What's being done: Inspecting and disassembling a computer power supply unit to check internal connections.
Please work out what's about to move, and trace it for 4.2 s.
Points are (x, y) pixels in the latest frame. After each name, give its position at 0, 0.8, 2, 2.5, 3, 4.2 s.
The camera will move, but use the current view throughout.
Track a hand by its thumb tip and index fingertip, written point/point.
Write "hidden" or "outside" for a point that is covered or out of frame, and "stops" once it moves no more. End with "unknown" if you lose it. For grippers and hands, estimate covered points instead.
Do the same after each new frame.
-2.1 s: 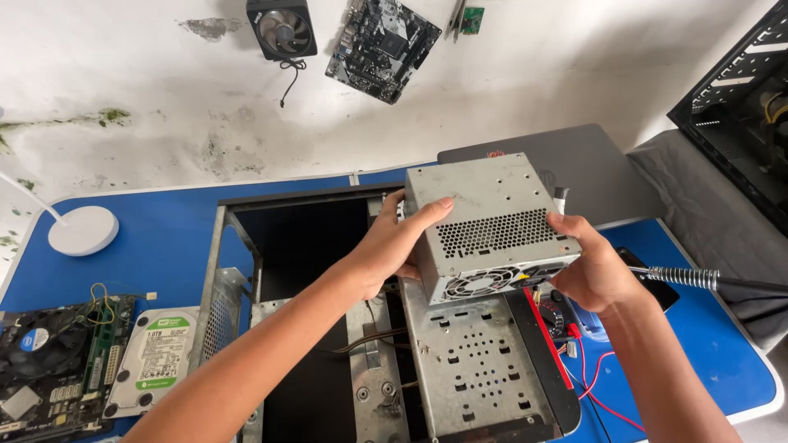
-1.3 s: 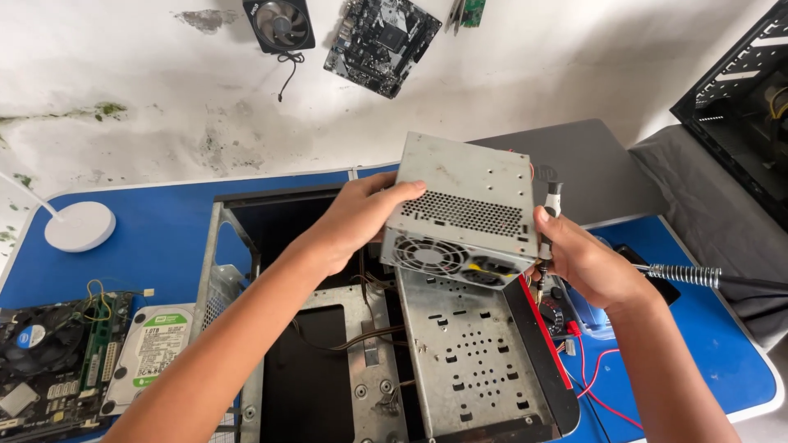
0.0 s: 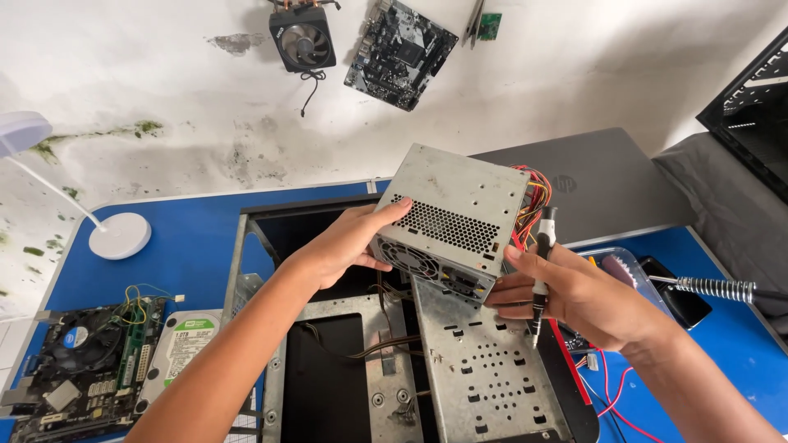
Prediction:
gray metal power supply unit: (453, 219) (451, 219) (451, 230) (447, 249) (445, 259) (444, 260)
black and white screwdriver: (542, 268) (509, 263) (551, 217) (562, 242) (568, 241) (567, 247)
left hand: (411, 204)/(417, 203) (400, 201)/(406, 202) (398, 235)/(400, 213) (391, 210)/(419, 212) (394, 231)/(416, 216) (394, 220)/(417, 216)
right hand: (506, 248)/(516, 276) (481, 246)/(466, 221) (516, 182)/(509, 199) (505, 250)/(551, 262) (504, 261)/(540, 219) (503, 268)/(541, 231)

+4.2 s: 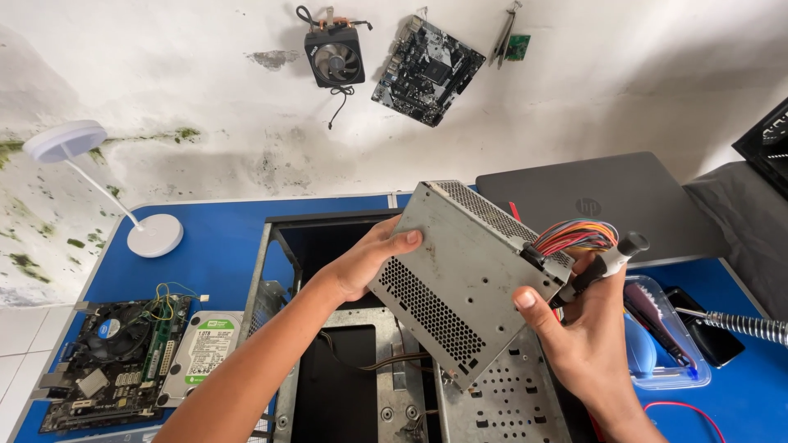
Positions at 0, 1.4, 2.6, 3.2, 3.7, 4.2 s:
gray metal power supply unit: (465, 278) (479, 264) (474, 257) (480, 254) (486, 253) (483, 248)
black and white screwdriver: (591, 273) (623, 274) (596, 278) (588, 287) (631, 287) (670, 281)
left hand: (418, 236)/(440, 232) (428, 220)/(455, 215) (386, 161)/(423, 176) (389, 162)/(407, 189) (485, 346)/(423, 211) (454, 321)/(443, 229)
right hand: (525, 290)/(565, 255) (566, 281)/(610, 288) (542, 294)/(594, 291) (532, 302)/(597, 315) (560, 280)/(618, 305) (725, 251)/(647, 285)

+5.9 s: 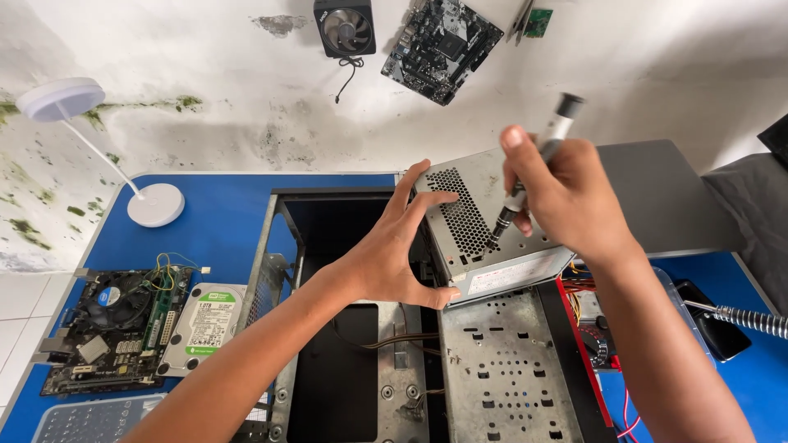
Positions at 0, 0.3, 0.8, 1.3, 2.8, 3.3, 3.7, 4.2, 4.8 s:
black and white screwdriver: (531, 175) (495, 173) (485, 178) (588, 257) (564, 294) (569, 288) (566, 285) (576, 283) (582, 268)
left hand: (456, 297)/(461, 198) (455, 298)/(456, 197) (454, 299)/(454, 202) (468, 292)/(472, 236) (459, 281)/(443, 185) (470, 290)/(445, 180) (469, 300)/(443, 180) (471, 304)/(443, 175) (465, 316)/(439, 171)
right hand: (506, 134)/(513, 198) (461, 126)/(486, 193) (448, 131)/(477, 202) (557, 268)/(526, 291) (536, 293)/(552, 267) (533, 290)/(552, 262) (534, 284)/(557, 268) (535, 279)/(555, 272) (535, 286)/(553, 273)

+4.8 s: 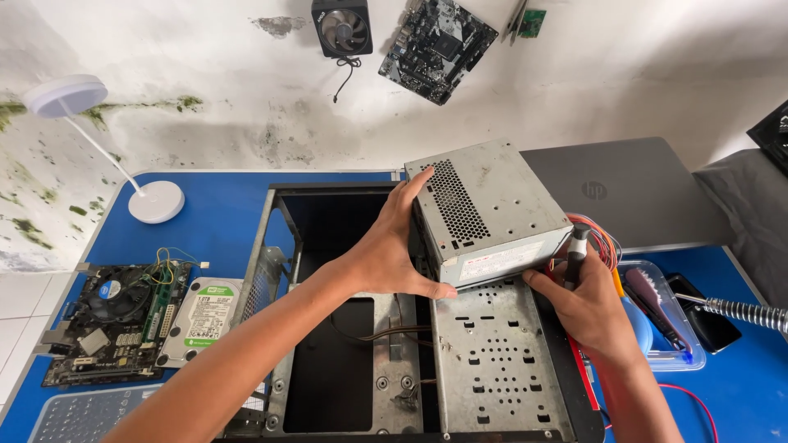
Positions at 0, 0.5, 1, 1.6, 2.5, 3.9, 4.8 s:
gray metal power supply unit: (486, 213) (488, 214) (490, 213) (489, 214) (500, 221) stops
black and white screwdriver: (575, 258) (579, 262) (579, 262) (578, 264) (554, 277) (553, 279) (562, 273)
left hand: (459, 301)/(434, 162) (461, 302)/(439, 167) (455, 298)/(434, 171) (467, 305)/(440, 167) (515, 266)/(502, 157) (543, 261)/(516, 171) (545, 235)/(509, 165)
right hand: (529, 277)/(547, 264) (518, 275)/(534, 253) (532, 275)/(538, 253) (513, 276)/(534, 251) (528, 289)/(561, 260) (534, 277)/(564, 264) (529, 273)/(544, 244)

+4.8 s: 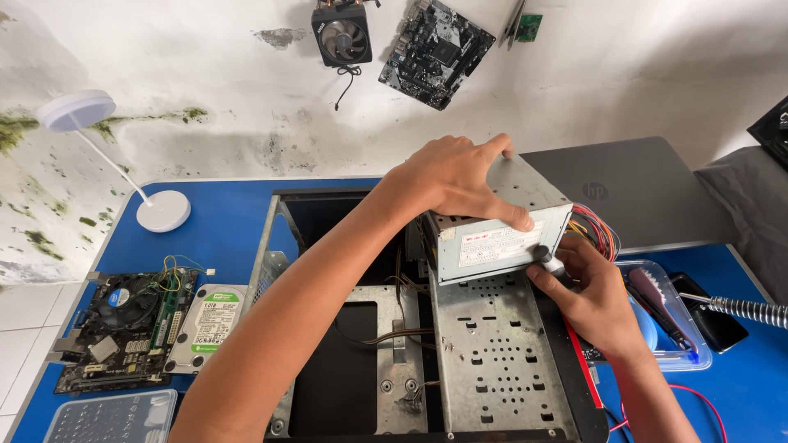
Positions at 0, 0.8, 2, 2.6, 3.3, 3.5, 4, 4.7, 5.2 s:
gray metal power supply unit: (495, 218) (499, 218) (490, 222) (480, 217) stops
black and white screwdriver: (559, 271) (563, 259) (579, 262) (609, 287) (558, 288) (556, 282) stops
left hand: (537, 232)/(503, 165) (535, 237)/(507, 165) (529, 256)/(514, 163) (491, 267)/(495, 219) (447, 300)/(414, 168) (447, 297)/(411, 168) (450, 299)/(411, 172) (449, 297)/(407, 170) (452, 301)/(405, 172)
right hand: (526, 272)/(540, 242) (526, 269)/(549, 261) (532, 283)/(556, 284) (558, 292)/(561, 283) (523, 281)/(539, 214) (525, 277)/(535, 215) (531, 280)/(542, 213) (553, 277)/(545, 214) (536, 276)/(545, 215)

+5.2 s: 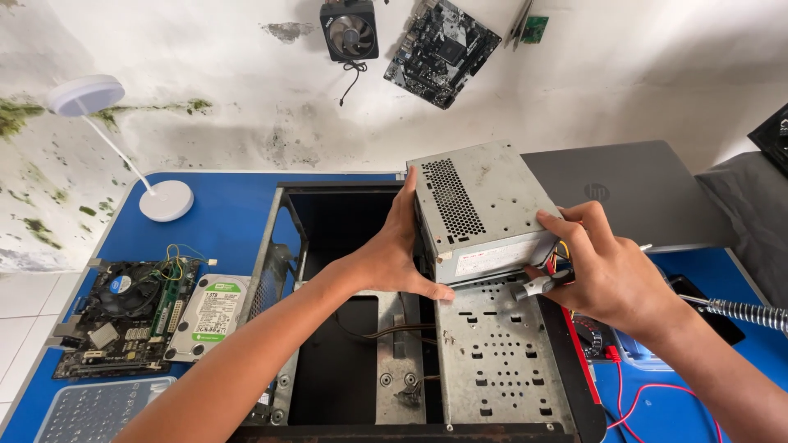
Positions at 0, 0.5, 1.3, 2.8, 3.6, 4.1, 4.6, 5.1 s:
black and white screwdriver: (559, 279) (553, 279) (546, 285) (547, 288) (538, 287) (529, 281) (537, 280) (537, 281)
left hand: (452, 298)/(409, 168) (449, 297)/(411, 167) (449, 295)/(420, 171) (446, 300)/(420, 172) (453, 292)/(431, 186) (453, 299)/(433, 180) (450, 303)/(437, 174) (446, 270)/(453, 204)
right hand: (536, 276)/(547, 215) (538, 279)/(546, 218) (535, 276)/(547, 226) (543, 276)/(510, 218) (530, 284)/(523, 214) (542, 268)/(524, 218) (534, 271)/(556, 216) (524, 273)/(553, 220)

